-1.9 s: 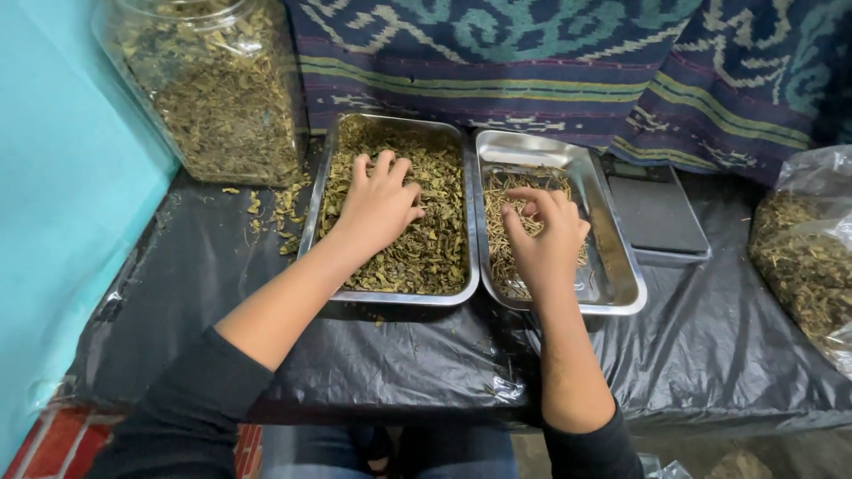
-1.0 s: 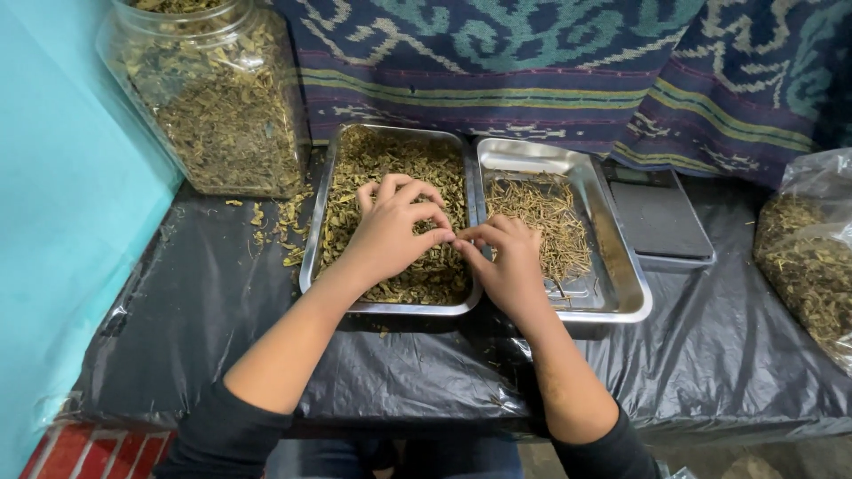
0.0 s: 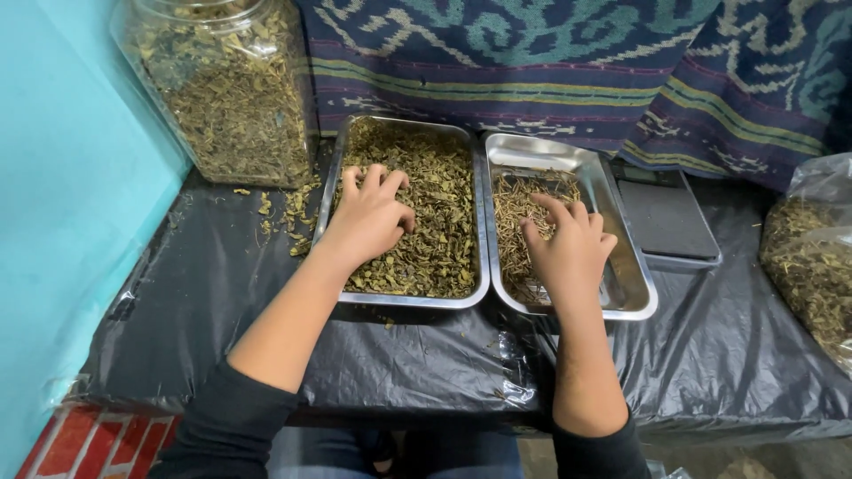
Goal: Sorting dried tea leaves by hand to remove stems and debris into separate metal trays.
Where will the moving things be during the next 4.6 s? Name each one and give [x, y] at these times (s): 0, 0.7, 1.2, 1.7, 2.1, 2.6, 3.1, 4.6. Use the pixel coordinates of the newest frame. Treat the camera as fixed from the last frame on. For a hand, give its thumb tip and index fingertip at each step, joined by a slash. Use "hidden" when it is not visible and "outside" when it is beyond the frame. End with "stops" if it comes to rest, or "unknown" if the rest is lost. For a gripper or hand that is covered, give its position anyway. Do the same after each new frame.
left hand: [399, 231]/[403, 236] [439, 227]/[430, 230] [435, 236]/[427, 239] [445, 241]/[436, 241] [435, 275]/[458, 257] [395, 203]/[408, 192] [430, 241]/[448, 211] [443, 211]/[435, 222]
right hand: [524, 224]/[534, 203] [460, 240]/[459, 225] [522, 215]/[521, 213] [462, 249]/[464, 230] [527, 224]/[524, 214] [525, 226]/[528, 212] [522, 223]/[525, 211] [508, 229]/[508, 215]

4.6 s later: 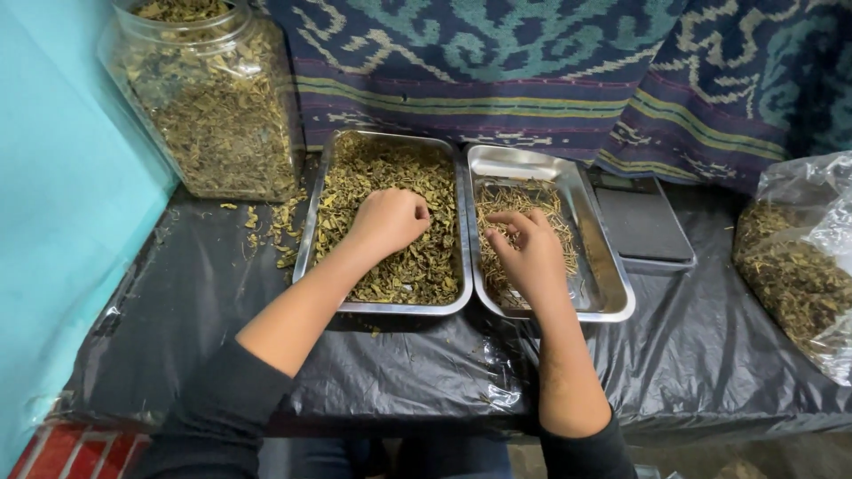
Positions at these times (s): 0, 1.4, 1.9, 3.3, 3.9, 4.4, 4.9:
thin dried tea stem: [429, 218] [440, 216] [479, 199] hidden hidden hidden hidden
left hand: [426, 220]/[419, 231] [431, 215]/[433, 211] [396, 230]/[406, 224] [424, 226]/[429, 228] [432, 240]/[435, 203] [435, 231]/[437, 206] [431, 229]/[437, 192]
right hand: [489, 236]/[489, 222] [448, 220]/[446, 212] [482, 203]/[481, 201] [498, 198]/[495, 195] [440, 232]/[436, 221] [441, 236]/[442, 234] [438, 238]/[438, 228]

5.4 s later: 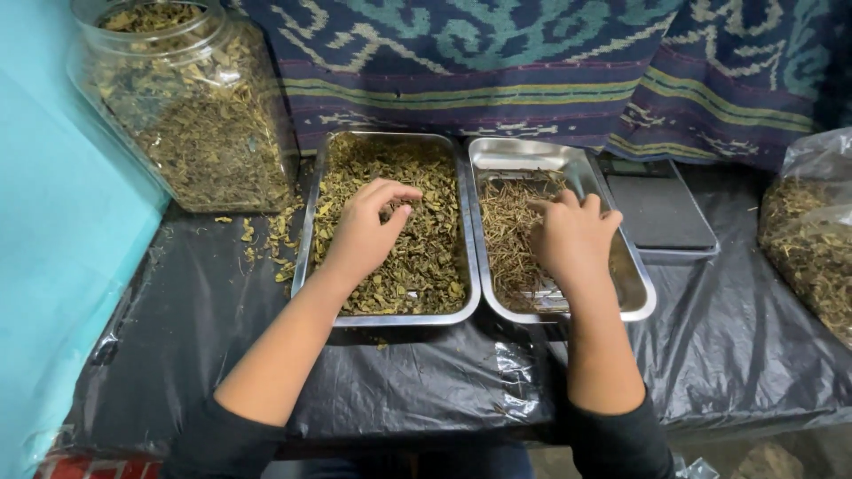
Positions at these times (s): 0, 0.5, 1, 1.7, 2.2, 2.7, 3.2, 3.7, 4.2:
left hand: [407, 207]/[418, 196] [477, 205]/[461, 163] [438, 240]/[451, 203] [398, 210]/[410, 205] [397, 241]/[401, 237] [406, 231]/[407, 232] [417, 250]/[418, 238] [394, 275]/[387, 273] [409, 243]/[401, 252]
right hand: [538, 231]/[537, 217] [513, 217]/[518, 203] [504, 220]/[506, 204] [503, 212]/[508, 200] [501, 211]/[503, 203] [475, 216]/[472, 210] [464, 225]/[469, 226] [490, 219]/[498, 218] [463, 226]/[468, 226]

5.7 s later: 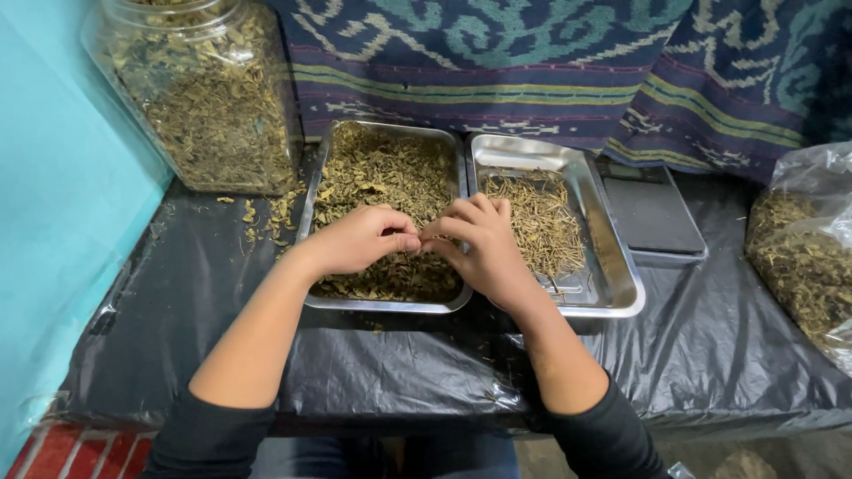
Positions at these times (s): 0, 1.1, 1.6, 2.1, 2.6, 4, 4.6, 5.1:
left hand: [425, 236]/[416, 251] [424, 242]/[414, 244] [436, 228]/[429, 233] [419, 227]/[422, 221] [432, 225]/[426, 227] [384, 190]/[405, 191] [403, 211]/[415, 213] [422, 255]/[437, 258]
right hand: [422, 249]/[424, 238] [496, 204]/[511, 202] [438, 234]/[440, 228] [505, 206]/[509, 202] [469, 215]/[470, 211] [519, 200]/[530, 186] [511, 202]/[520, 186] [508, 203]/[513, 189]

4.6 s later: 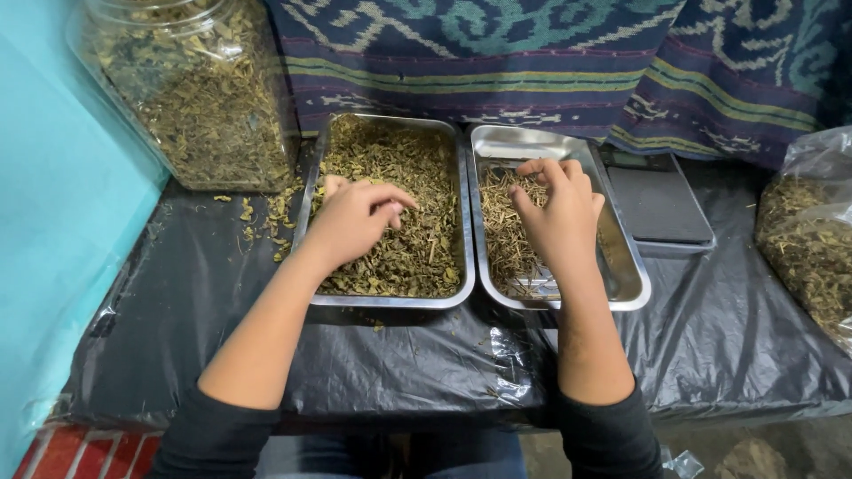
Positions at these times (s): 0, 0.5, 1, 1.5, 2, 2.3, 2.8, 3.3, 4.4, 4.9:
thin dried tea stem: hidden hidden [435, 221] [465, 198] hidden hidden hidden hidden hidden hidden
left hand: [399, 206]/[412, 207] [421, 250]/[436, 253] [427, 220]/[429, 221] [403, 185]/[408, 184] [424, 227]/[432, 216] [424, 220]/[415, 225] [428, 213]/[422, 213] [426, 207]/[437, 192] [432, 227]/[435, 229] [429, 219]/[439, 212]
right hand: [511, 194]/[520, 177] [508, 195]/[513, 181] [479, 205]/[480, 200] [469, 204]/[476, 217] [508, 187]/[532, 202] [505, 186]/[525, 199] [459, 210]/[465, 207] [447, 212]/[453, 211] [487, 201]/[499, 199] [453, 218]/[456, 215]

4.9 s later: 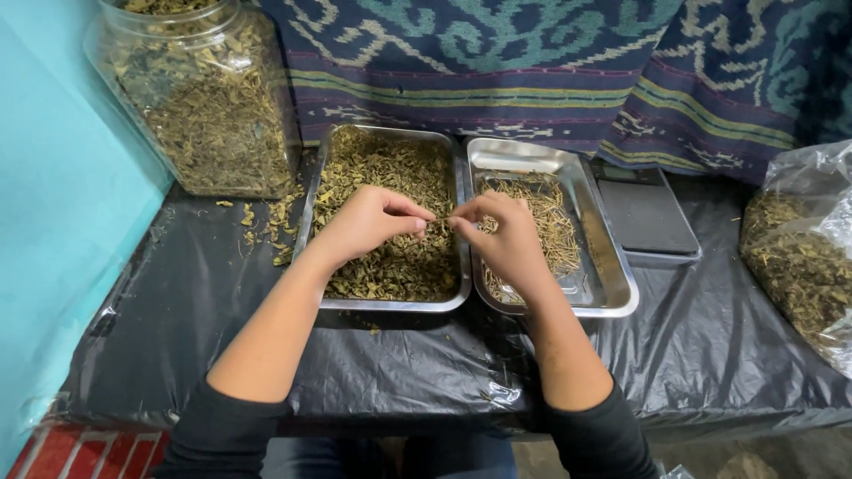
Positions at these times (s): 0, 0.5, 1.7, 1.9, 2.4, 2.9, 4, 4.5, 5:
left hand: [426, 226]/[435, 219] [411, 236]/[424, 235] [427, 244]/[418, 248] [426, 237]/[417, 243] [421, 237]/[401, 254] [423, 216]/[414, 223] [373, 238]/[383, 238] [390, 244]/[406, 243] [415, 248]/[409, 252]
right hand: [449, 225]/[452, 222] [444, 237]/[440, 229] [431, 248]/[426, 234] [441, 251]/[427, 216] [441, 277]/[436, 267] [434, 265]/[436, 257] [525, 209]/[531, 176] [508, 210]/[508, 183] [502, 209]/[498, 184]

